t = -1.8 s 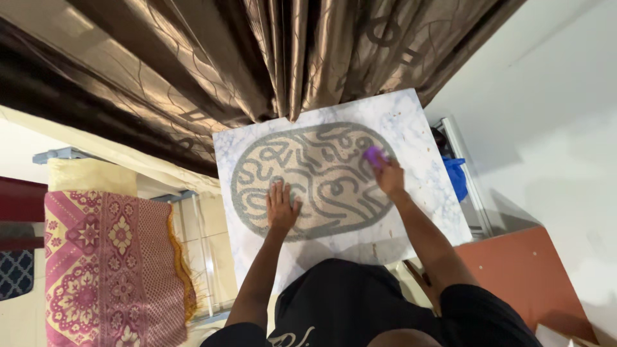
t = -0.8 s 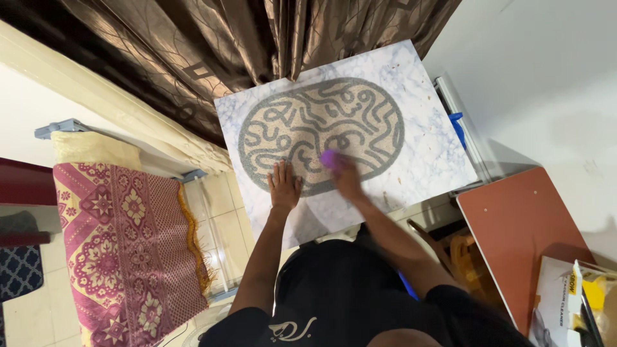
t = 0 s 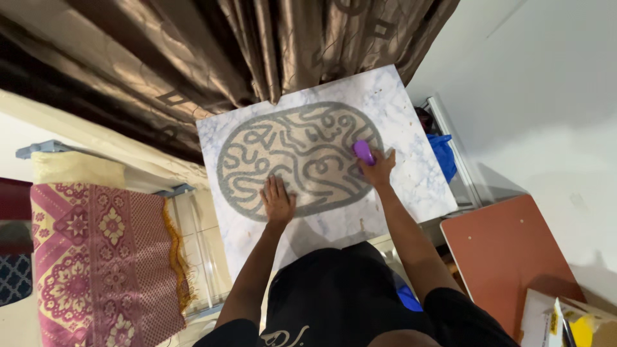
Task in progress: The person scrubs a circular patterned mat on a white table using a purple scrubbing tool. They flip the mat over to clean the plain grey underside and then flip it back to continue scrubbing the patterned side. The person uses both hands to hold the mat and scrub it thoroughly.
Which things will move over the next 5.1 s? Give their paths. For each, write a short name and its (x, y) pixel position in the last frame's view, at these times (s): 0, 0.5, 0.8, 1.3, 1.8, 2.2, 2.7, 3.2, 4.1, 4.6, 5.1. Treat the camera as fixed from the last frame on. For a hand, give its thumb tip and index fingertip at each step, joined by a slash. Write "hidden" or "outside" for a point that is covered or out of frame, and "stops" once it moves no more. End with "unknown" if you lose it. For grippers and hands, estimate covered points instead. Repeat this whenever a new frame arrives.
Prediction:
purple scrubbing brush: (363, 151) (360, 128) (380, 104) (333, 108) (303, 117) (364, 77) (320, 93) (306, 117) (373, 106) (333, 153) (360, 144)
oval grey and beige patterned mat: (300, 161) (297, 154) (314, 146) (317, 142) stops
left hand: (292, 193)/(280, 176) (323, 165)/(304, 154) (324, 148)/(310, 139) (322, 148)/(305, 138) (320, 148)/(303, 139) (321, 147)/(303, 138) (321, 148)/(304, 138) (323, 148)/(306, 137) (323, 155)/(307, 144) (322, 162)/(308, 150) (323, 164)/(308, 152)
right hand: (357, 157)/(371, 148) (358, 134)/(364, 131) (373, 109)/(381, 99) (338, 108)/(332, 109) (310, 123)/(305, 108) (360, 86)/(358, 75) (325, 101)/(318, 89) (311, 126)/(306, 113) (371, 115)/(371, 108) (339, 163)/(335, 149) (362, 153)/(364, 140)

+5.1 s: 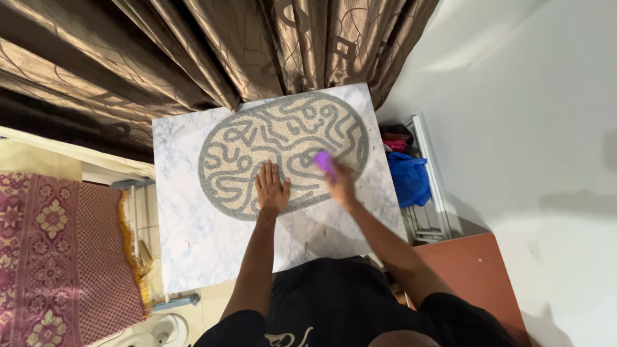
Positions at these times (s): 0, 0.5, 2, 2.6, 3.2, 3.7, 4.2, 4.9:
purple scrubbing brush: (325, 162) (356, 169) (361, 165) (380, 148) (357, 141) (304, 177) (363, 143) (385, 146)
left hand: (286, 178)/(274, 163) (283, 197)/(271, 181) (283, 191)/(270, 187) (291, 175)/(274, 161) stops
right hand: (326, 171)/(329, 158) (352, 179)/(357, 166) (358, 172)/(363, 159) (373, 156)/(380, 143) (353, 152)/(355, 142) (311, 186)/(308, 170) (356, 154)/(362, 140) (373, 150)/(382, 139)

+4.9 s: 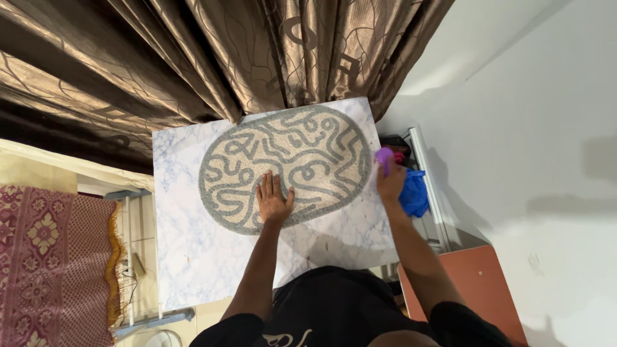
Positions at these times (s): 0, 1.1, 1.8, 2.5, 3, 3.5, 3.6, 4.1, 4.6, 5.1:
purple scrubbing brush: (386, 159) (296, 204) (307, 212) (306, 206) (222, 177) (244, 173) (205, 169) (285, 183) (262, 154) (215, 138)
left hand: (291, 188)/(275, 173) (294, 200)/(279, 194) (306, 220)/(304, 202) (305, 213)/(297, 194) (230, 180)/(217, 174) (243, 182)/(237, 172) (218, 174)/(203, 163) (286, 187)/(278, 172) (265, 156)/(252, 144) (231, 141)/(213, 137)
right hand: (374, 163)/(383, 152) (296, 214)/(304, 194) (331, 183)/(341, 167) (327, 170)/(349, 160) (327, 174)/(344, 162) (326, 178)/(332, 161) stops

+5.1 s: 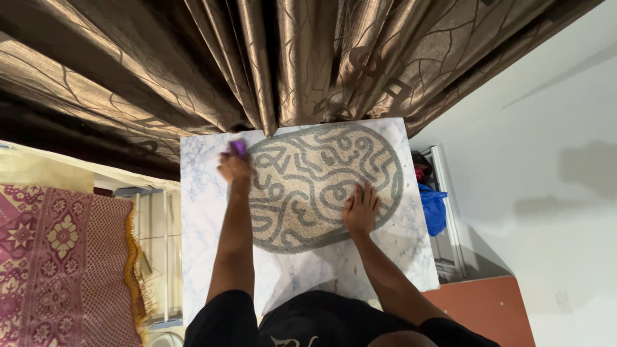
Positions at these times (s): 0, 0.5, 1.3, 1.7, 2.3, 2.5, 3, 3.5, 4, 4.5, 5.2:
purple scrubbing brush: (238, 148) (315, 188) (275, 228) (262, 209) (295, 217) (313, 223) (363, 203) (320, 224) (352, 210) (357, 223) (313, 208)
left hand: (254, 153)/(235, 148) (316, 195)/(311, 177) (278, 233)/(267, 217) (268, 213)/(250, 200) (284, 220)/(271, 201) (285, 222)/(268, 204) (300, 253)/(284, 223) (298, 252)/(296, 247) (293, 252)/(287, 242) (318, 237)/(301, 213) (313, 222)/(289, 186)
right hand: (351, 197)/(357, 183) (351, 197)/(358, 182) (345, 199)/(356, 181) (318, 208)/(329, 195) (294, 226)/(299, 205) (314, 234)/(315, 213) (355, 207)/(368, 203) (316, 231)/(324, 214) (347, 217)/(360, 208) (350, 230)/(361, 211) (311, 217)/(317, 197)

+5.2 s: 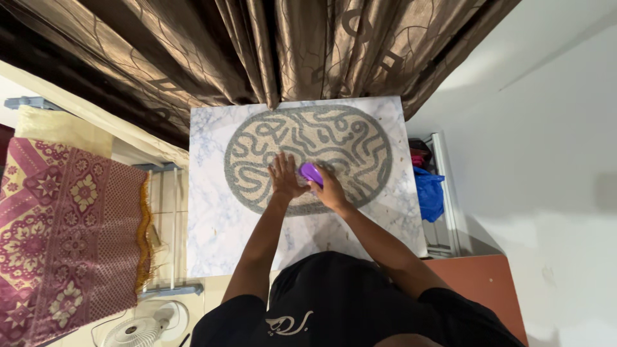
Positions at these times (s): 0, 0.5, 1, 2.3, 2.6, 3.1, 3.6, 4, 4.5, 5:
purple scrubbing brush: (311, 173) (387, 151) (335, 139) (307, 140) (380, 147) (363, 181) (308, 177) (313, 187) (268, 171) (242, 172)
left hand: (312, 189)/(290, 155) (314, 199)/(290, 156) (315, 197)/(289, 154) (315, 196)/(290, 154) (314, 197)/(288, 154) (310, 191)/(286, 164) (323, 180)/(305, 171) (314, 198)/(312, 179) (273, 176)/(257, 163) (246, 173)/(236, 179)
right hand: (309, 183)/(316, 164) (376, 155)/(382, 146) (337, 147)/(335, 133) (306, 146)/(306, 137) (370, 149)/(380, 142) (355, 186)/(362, 174) (313, 193)/(317, 181) (324, 188)/(336, 171) (325, 195)/(337, 173) (325, 195)/(337, 174)

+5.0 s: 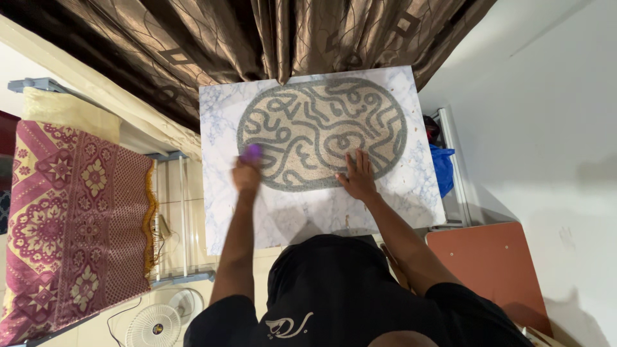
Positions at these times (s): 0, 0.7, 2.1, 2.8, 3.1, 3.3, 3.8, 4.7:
purple scrubbing brush: (253, 153) (317, 162) (330, 131) (309, 118) (307, 136) (238, 130) (288, 169) (311, 173)
left hand: (257, 154)/(247, 161) (317, 166)/(317, 155) (329, 139)/(327, 123) (310, 122)/(307, 102) (303, 146)/(302, 130) (250, 137)/(237, 126) (290, 175)/(284, 157) (310, 194)/(302, 171)
right hand: (337, 174)/(348, 153) (345, 147)/(359, 132) (344, 144)/(357, 130) (345, 144)/(358, 131) (345, 144)/(358, 130) (346, 144)/(358, 130) (343, 150)/(356, 132) (317, 176)/(319, 158)

